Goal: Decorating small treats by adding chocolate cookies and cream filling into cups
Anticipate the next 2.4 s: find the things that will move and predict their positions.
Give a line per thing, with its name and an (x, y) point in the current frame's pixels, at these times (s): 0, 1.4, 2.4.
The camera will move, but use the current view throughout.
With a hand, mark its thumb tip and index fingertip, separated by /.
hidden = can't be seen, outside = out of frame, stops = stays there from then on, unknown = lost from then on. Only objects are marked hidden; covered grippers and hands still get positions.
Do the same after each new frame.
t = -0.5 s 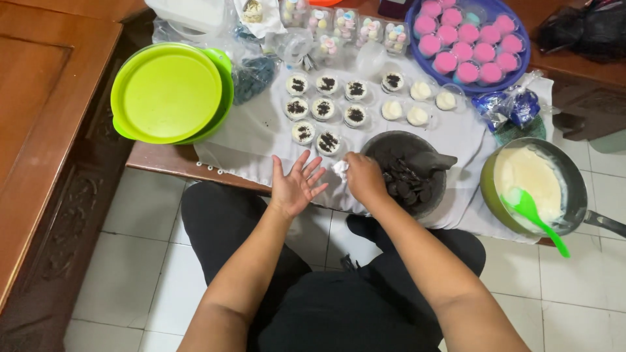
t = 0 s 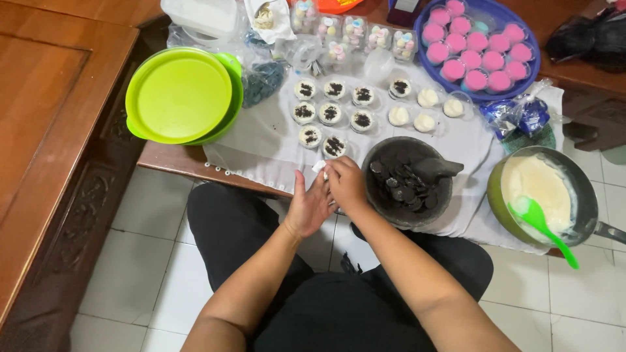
left hand: (292, 169)/(331, 162) (287, 169)/(318, 155) (301, 139)/(297, 138)
right hand: (327, 167)/(324, 165) (337, 169)/(337, 172) (337, 165)/(355, 140)

